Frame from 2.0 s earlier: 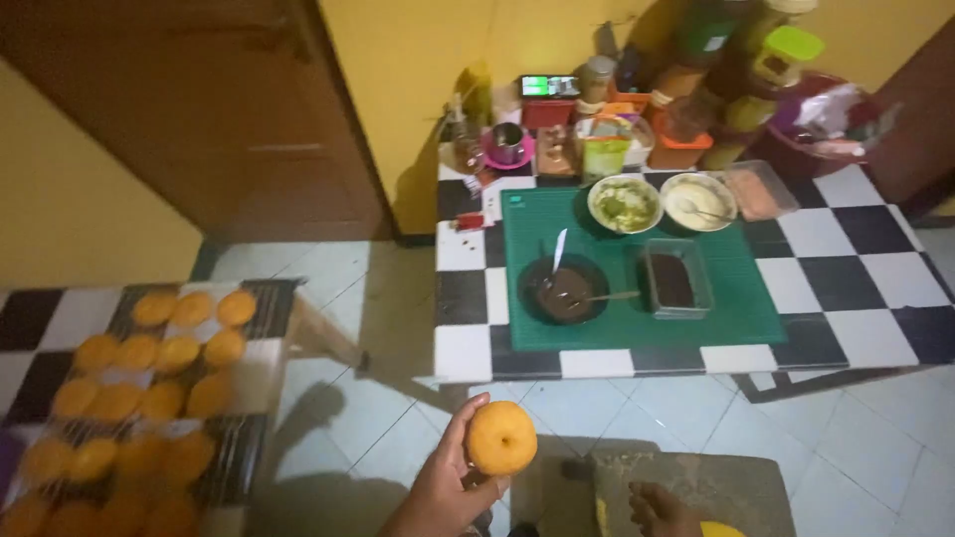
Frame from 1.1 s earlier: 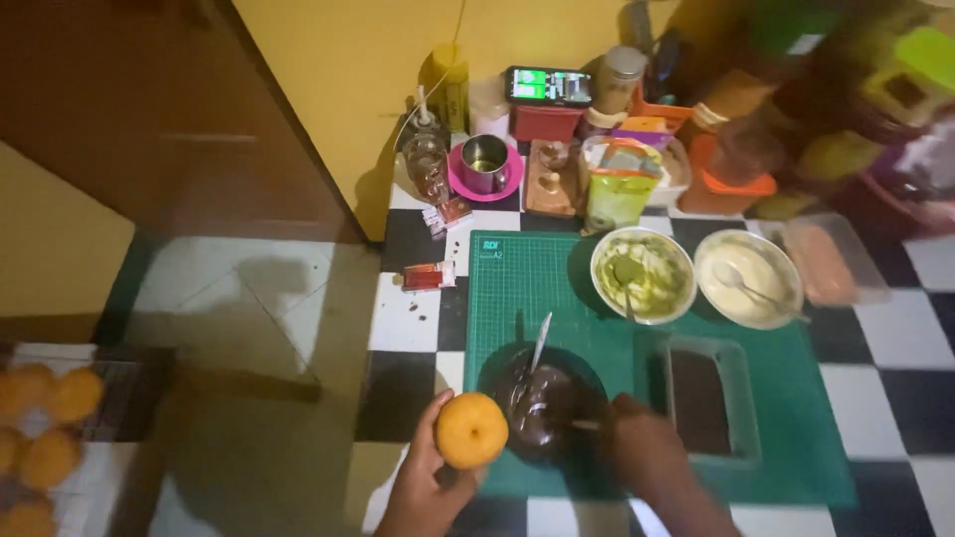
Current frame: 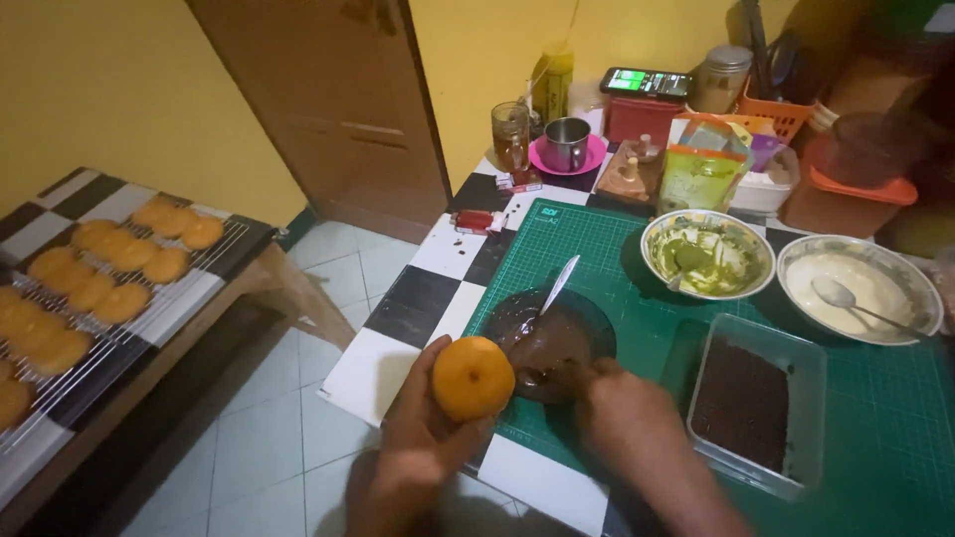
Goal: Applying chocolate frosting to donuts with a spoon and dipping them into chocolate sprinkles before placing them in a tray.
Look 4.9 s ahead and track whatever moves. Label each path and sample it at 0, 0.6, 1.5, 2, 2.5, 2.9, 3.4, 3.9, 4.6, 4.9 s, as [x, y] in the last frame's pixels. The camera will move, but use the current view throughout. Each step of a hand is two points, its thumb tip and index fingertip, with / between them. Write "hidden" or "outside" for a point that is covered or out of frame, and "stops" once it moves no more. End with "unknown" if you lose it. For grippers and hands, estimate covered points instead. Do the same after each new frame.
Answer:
round golden donut: [473, 379] [457, 364] [517, 363] [522, 362] [520, 362] [525, 369] stops
metal spoon coated in chocolate: [567, 374] [552, 385] [590, 340] [591, 349] [581, 378] [567, 386] [573, 371] [587, 378] [563, 394] [568, 389]
left hand: [490, 431]/[449, 344] [477, 408]/[443, 339] [534, 405]/[501, 331] [540, 407]/[513, 326] [536, 408]/[512, 324] [540, 415]/[513, 331] [543, 427]/[516, 333] [540, 425]/[499, 335] [541, 422]/[499, 332] [540, 431]/[499, 335]
right hand: [576, 403]/[573, 382] [573, 400]/[564, 399] [627, 358]/[616, 356] [628, 383]/[614, 365] [625, 418]/[613, 397] [608, 426]/[594, 403] [614, 414]/[600, 392] [632, 412]/[613, 389] [606, 429]/[588, 407] [609, 421]/[593, 400]

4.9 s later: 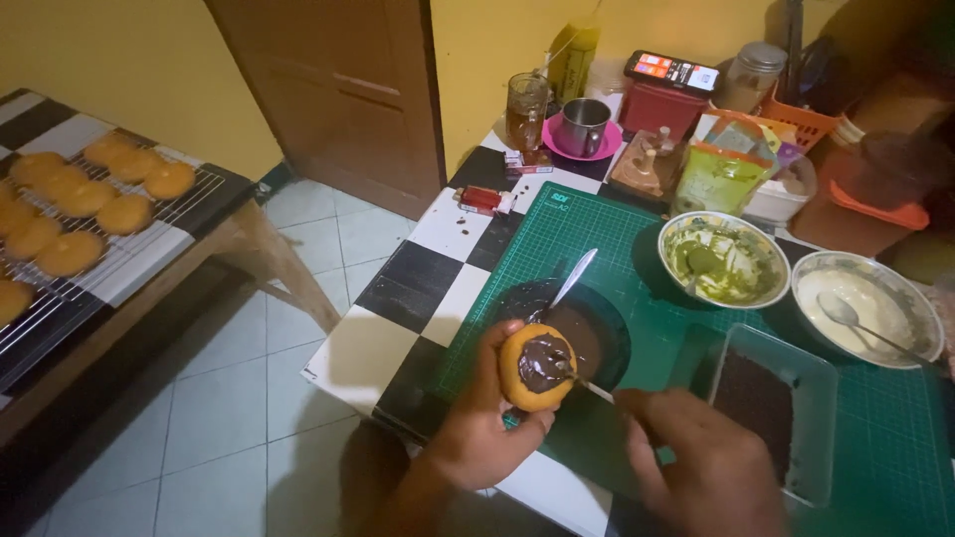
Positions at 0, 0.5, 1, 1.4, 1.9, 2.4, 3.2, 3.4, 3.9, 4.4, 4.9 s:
metal spoon coated in chocolate: [592, 389] [583, 398] [584, 389] [579, 393] [573, 399] [590, 386] [579, 403] [583, 398] [585, 402] [593, 399] [584, 409]
left hand: [554, 430]/[517, 326] [549, 430]/[521, 324] [553, 428]/[510, 323] [548, 429]/[511, 323] [552, 417]/[497, 320] [550, 417]/[510, 327] [558, 411]/[505, 327] [550, 416]/[502, 320] [560, 439]/[518, 329] [565, 435]/[523, 328] [558, 412]/[506, 326]
right hand: [632, 426]/[617, 403] [631, 440]/[612, 418] [627, 426]/[606, 408] [623, 435]/[607, 409] [618, 439]/[603, 422] [634, 423]/[616, 413] [624, 437]/[609, 419] [628, 431]/[610, 416] [633, 443]/[615, 422] [635, 433]/[620, 418] [626, 442]/[613, 434]

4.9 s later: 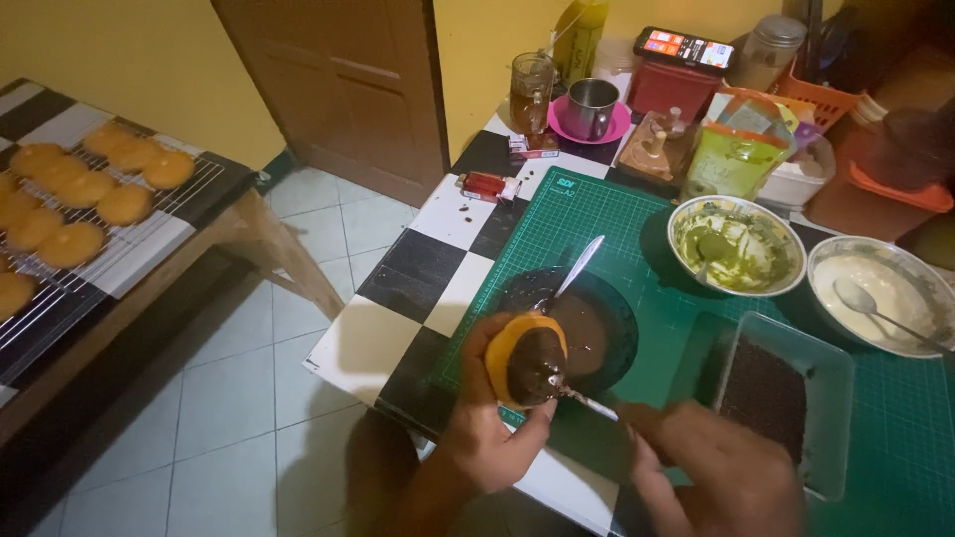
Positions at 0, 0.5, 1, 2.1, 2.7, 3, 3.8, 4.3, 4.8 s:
metal spoon coated in chocolate: [586, 401] [597, 383] [586, 399] [597, 400] [606, 399] [595, 407] [609, 395] [591, 409] [606, 397]
left hand: [561, 404]/[506, 316] [559, 413]/[496, 333] [563, 391]/[509, 322] [563, 430]/[518, 324] [571, 429]/[515, 329] [561, 420]/[517, 317] [571, 438]/[520, 331] [565, 426]/[508, 327] [574, 419]/[507, 334]
right hand: [630, 436]/[617, 427] [643, 421]/[624, 408] [631, 438]/[616, 420] [652, 443]/[632, 427] [648, 432]/[631, 423] [638, 446]/[626, 429] [660, 438]/[643, 421] [629, 451]/[618, 435] [650, 429]/[637, 423]

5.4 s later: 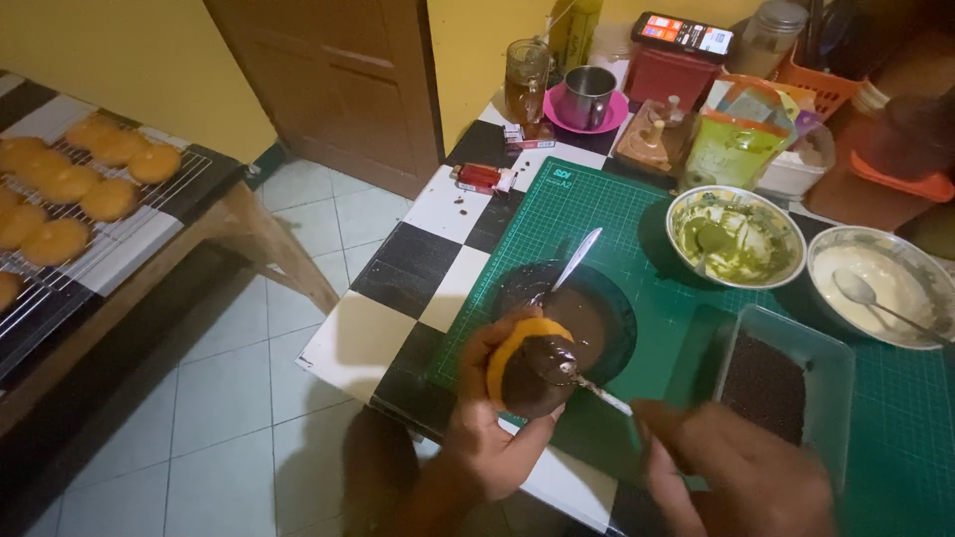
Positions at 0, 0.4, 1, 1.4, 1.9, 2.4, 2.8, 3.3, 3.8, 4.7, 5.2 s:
metal spoon coated in chocolate: [600, 394] [616, 398] [604, 404] [593, 410] [617, 403] [618, 406] [606, 409] [599, 402] [594, 416] [605, 398] [613, 394]
left hand: [568, 413]/[513, 322] [575, 436]/[514, 330] [558, 418]/[511, 330] [559, 416]/[507, 333] [571, 407]/[507, 335] [527, 394]/[498, 340] [544, 385]/[501, 329] [573, 426]/[508, 330] [564, 426]/[494, 318] [573, 419]/[491, 331] [558, 423]/[498, 327]
right hand: [641, 432]/[627, 424] [660, 447]/[643, 432] [654, 447]/[634, 439] [650, 453]/[632, 433] [664, 441]/[641, 436] [660, 448]/[647, 441] [665, 457]/[637, 446] [644, 449]/[625, 428] [641, 461]/[625, 443] [644, 438]/[629, 435] [645, 432]/[640, 421]

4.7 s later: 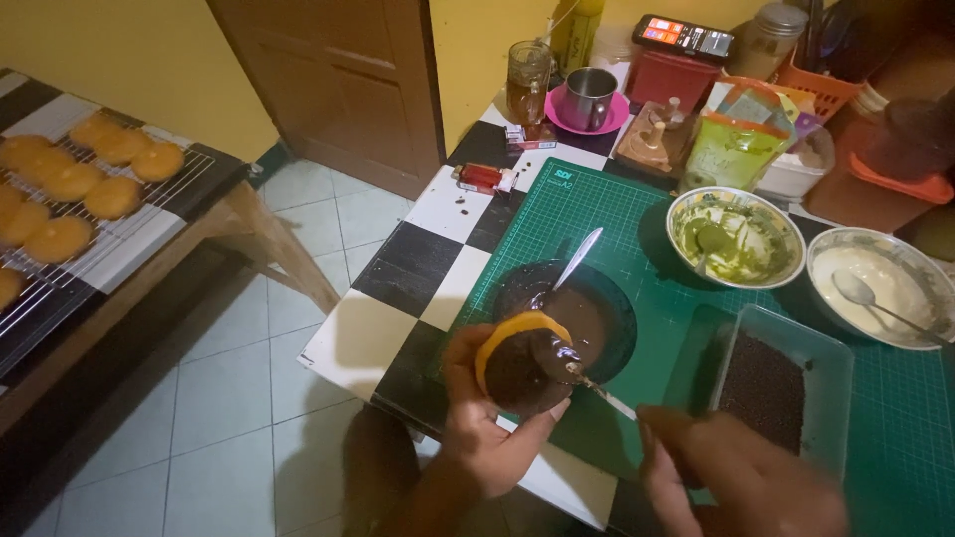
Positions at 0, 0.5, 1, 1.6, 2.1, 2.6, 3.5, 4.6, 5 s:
round golden donut: [524, 362] [520, 359] [521, 358] [520, 361] [524, 361] [521, 353] [619, 391] [661, 391] [657, 391]
metal spoon coated in chocolate: [603, 394] [611, 390] [589, 403] [587, 401] [591, 397] [596, 415] [656, 364] [633, 355] [624, 351]
clear plastic tub of chocolate sprinkles: [777, 394] [777, 394] [777, 394] [777, 394] [777, 394] [777, 394] [777, 394] [764, 380] [761, 384]
left hand: [571, 417]/[491, 329] [557, 420]/[497, 325] [550, 406]/[500, 326] [554, 406]/[486, 326] [562, 414]/[484, 328] [567, 419]/[495, 319] [638, 450]/[591, 334] [689, 462]/[645, 346] [684, 460]/[642, 348]
right hand: [642, 433]/[627, 430] [643, 428]/[637, 417] [641, 446]/[619, 432] [644, 451]/[614, 439] [650, 440]/[625, 443] [639, 468]/[629, 438] [684, 356]/[673, 344] [835, 416]/[811, 387] [834, 422]/[803, 400]

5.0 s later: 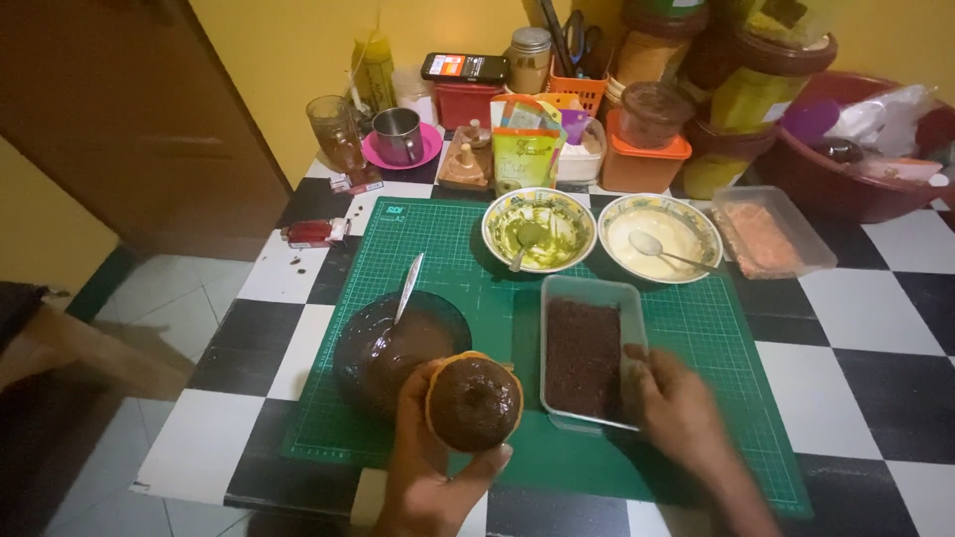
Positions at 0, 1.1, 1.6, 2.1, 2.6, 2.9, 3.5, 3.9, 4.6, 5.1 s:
round golden donut: [473, 401] [602, 435] [626, 378] [591, 342] stops
left hand: [507, 458]/[453, 364] [614, 502]/[588, 369] [571, 476]/[524, 363] [284, 483]/[293, 379] [296, 494]/[273, 386] [290, 462]/[258, 391] [305, 486]/[263, 398] [291, 483]/[264, 397] [305, 476]/[262, 398] [302, 428]/[258, 398]
right hand: [645, 369]/[624, 357] [639, 461]/[608, 391] [649, 404]/[636, 340] [602, 372]/[573, 319] [600, 360]/[581, 327] [591, 360]/[575, 330] [609, 366]/[579, 322] [597, 364]/[584, 339] [587, 365]/[572, 345] [607, 381]/[569, 315]

